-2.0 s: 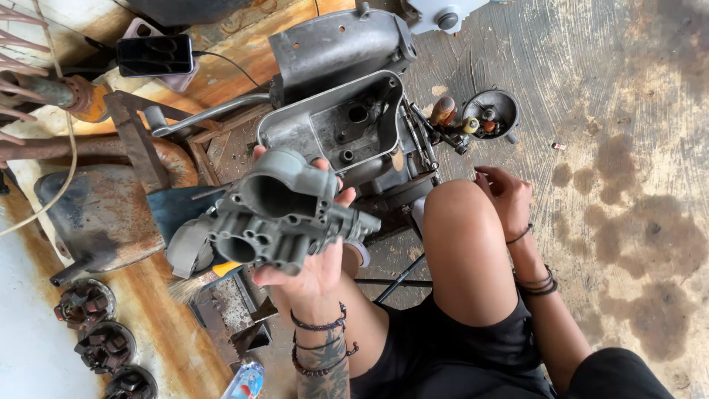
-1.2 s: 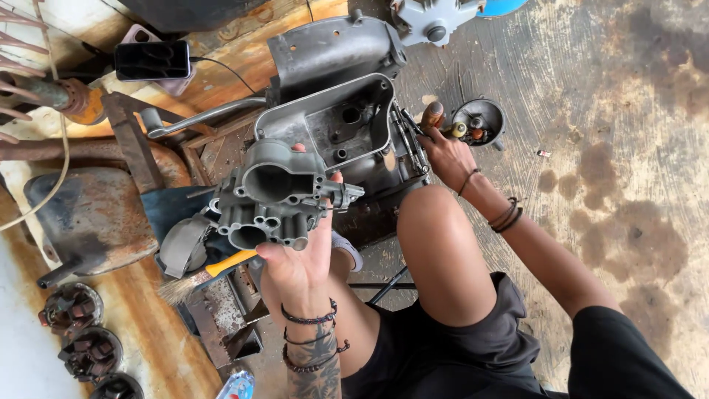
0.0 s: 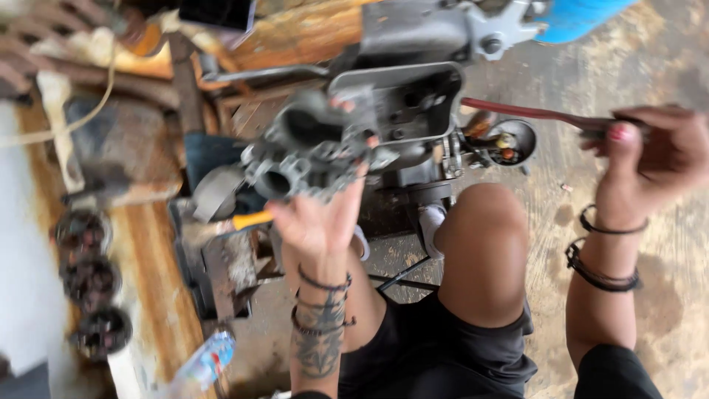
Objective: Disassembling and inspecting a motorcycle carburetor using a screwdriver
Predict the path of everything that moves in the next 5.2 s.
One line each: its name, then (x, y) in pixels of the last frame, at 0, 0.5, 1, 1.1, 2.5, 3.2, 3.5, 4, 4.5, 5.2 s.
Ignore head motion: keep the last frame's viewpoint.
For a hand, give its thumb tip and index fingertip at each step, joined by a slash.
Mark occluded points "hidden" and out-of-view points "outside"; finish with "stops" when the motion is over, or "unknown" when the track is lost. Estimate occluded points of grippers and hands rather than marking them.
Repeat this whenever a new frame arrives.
grey metal carburetor body: (310, 150) (315, 127) (128, 336) (125, 365) outside (576, 101) (496, 155) (487, 165) (445, 130) (358, 118)
red-handled wire brush: (543, 114) (438, 146) (294, 190) (253, 208) (248, 245) stops
left hand: (268, 208)/(297, 120) (304, 169)/(311, 173) outside/(121, 288) outside/(116, 316) outside/(164, 291) (595, 158)/(621, 68) (509, 176)/(512, 127) (495, 145)/(443, 170) (432, 146)/(446, 85) (283, 136)/(343, 63)

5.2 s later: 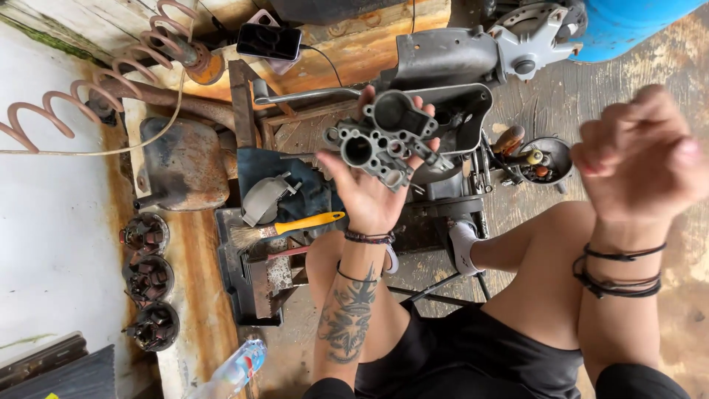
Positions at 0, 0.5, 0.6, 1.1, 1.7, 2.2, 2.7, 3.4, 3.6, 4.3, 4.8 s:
grey metal carburetor body: (383, 139) (428, 143) (426, 140) (422, 149) (420, 163) (440, 153) (484, 167) (486, 169) (485, 174) (501, 194) (466, 145)
left hand: (319, 155)/(371, 92) (368, 156)/(426, 88) (360, 148)/(421, 83) (384, 185)/(416, 100) (372, 201)/(417, 108) (393, 168)/(410, 123) (441, 177)/(480, 117) (442, 137)/(498, 117) (427, 181)/(469, 110) (491, 228)/(483, 123) (481, 168)/(428, 113)
right hand: (677, 146)/(634, 126) (456, 202)/(501, 152) (468, 174)/(499, 148) (456, 175)/(475, 162) (457, 187)/(478, 174) (490, 201)/(504, 176) (564, 187)/(548, 170) (511, 219)/(516, 141) (526, 195)/(526, 121) (513, 191)/(503, 143) (501, 204)/(503, 113)

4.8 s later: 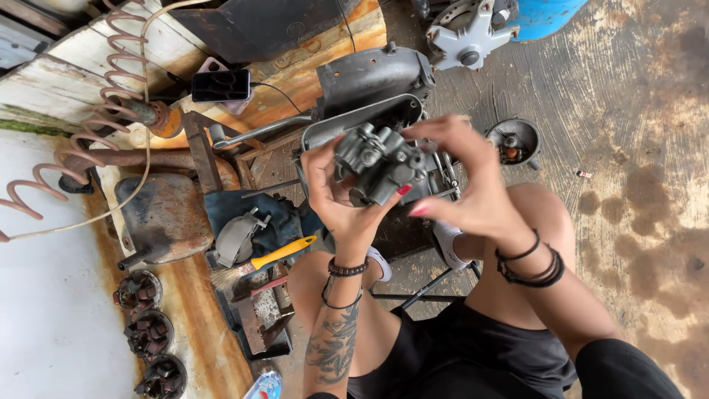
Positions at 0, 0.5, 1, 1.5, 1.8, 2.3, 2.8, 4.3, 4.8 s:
grey metal carburetor body: (382, 164) (414, 141) (404, 178) (425, 159) (425, 158) (428, 165) (451, 179) (371, 176) (361, 189)
small yellow-capped screwdriver: hidden hidden hidden hidden hidden hidden hidden (489, 143) (512, 130)
left hand: (404, 181)/(343, 141) (422, 196)/(364, 128) outside unknown
right hand: (417, 215)/(412, 127) (418, 173)/(425, 136) (422, 199)/(418, 166) (445, 180)/(445, 150) (446, 181)/(451, 152) (444, 193)/(450, 164) (466, 216)/(447, 157) (481, 145)/(490, 135) (500, 134)/(512, 122)

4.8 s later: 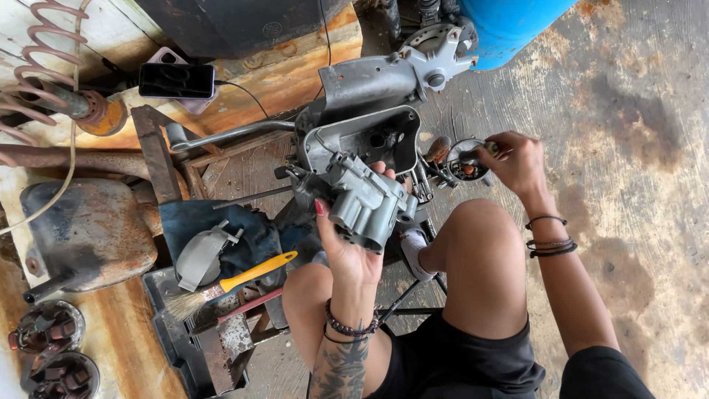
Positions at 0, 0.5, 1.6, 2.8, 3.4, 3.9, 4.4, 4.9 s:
grey metal carburetor body: (366, 202) (366, 211) (392, 212) (402, 220) (405, 227) (400, 222) stops
large wooden-handled screwdriver: (438, 150) (440, 150) (595, 114) (573, 177) (572, 178) (568, 173) (564, 157) (558, 165)
small yellow-capped screwdriver: (485, 150) hidden hidden (473, 165) stops
left hand: (317, 202)/(358, 164) (318, 203)/(349, 163) (405, 210)/(387, 184) (422, 225)/(417, 189) (427, 231)/(423, 197) (421, 226)/(417, 191) (422, 222)/(415, 192) (429, 219)/(414, 195)
right hand: (478, 153)/(487, 142) (440, 160)/(451, 136) outside outside outside outside outside outside/(699, 144)

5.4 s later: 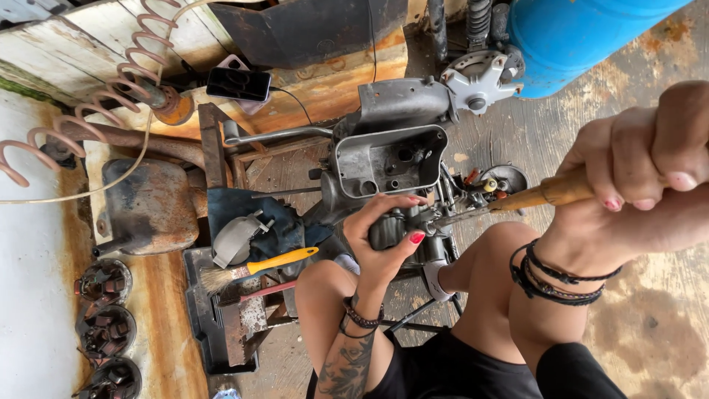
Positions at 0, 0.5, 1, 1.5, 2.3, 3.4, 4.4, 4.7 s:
large wooden-handled screwdriver: (556, 191) (556, 211) (549, 214) (555, 203) (550, 199) (555, 193) (541, 174) (542, 174)
left hand: (426, 228)/(415, 207) (428, 241)/(416, 214) (428, 236)/(419, 216) (430, 231)/(424, 216) (418, 225)/(417, 212) (412, 219)/(405, 205) stops
right hand: outside/(689, 187) outside/(691, 204) (702, 185)/(681, 217) outside/(689, 193) outside outside outside/(692, 113) outside/(691, 122)

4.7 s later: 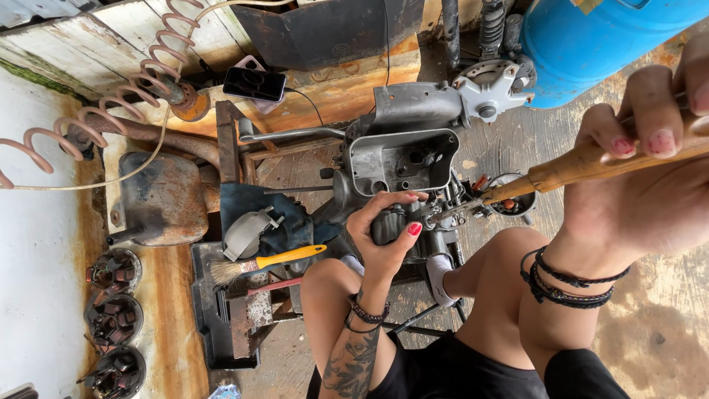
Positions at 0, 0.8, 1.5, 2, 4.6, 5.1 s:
grey metal carburetor body: (407, 226) (407, 244) (391, 248) (351, 275) hidden hidden
large wooden-handled screwdriver: (556, 173) (604, 178) (332, 192) (248, 280) hidden hidden
left hand: (420, 217)/(414, 202) (396, 232)/(406, 212) (373, 230)/(366, 192) (340, 266)/(283, 253) outside outside
right hand: outside/(705, 126) outside/(689, 138) (394, 199)/(364, 139) (361, 335)/(340, 235) unknown

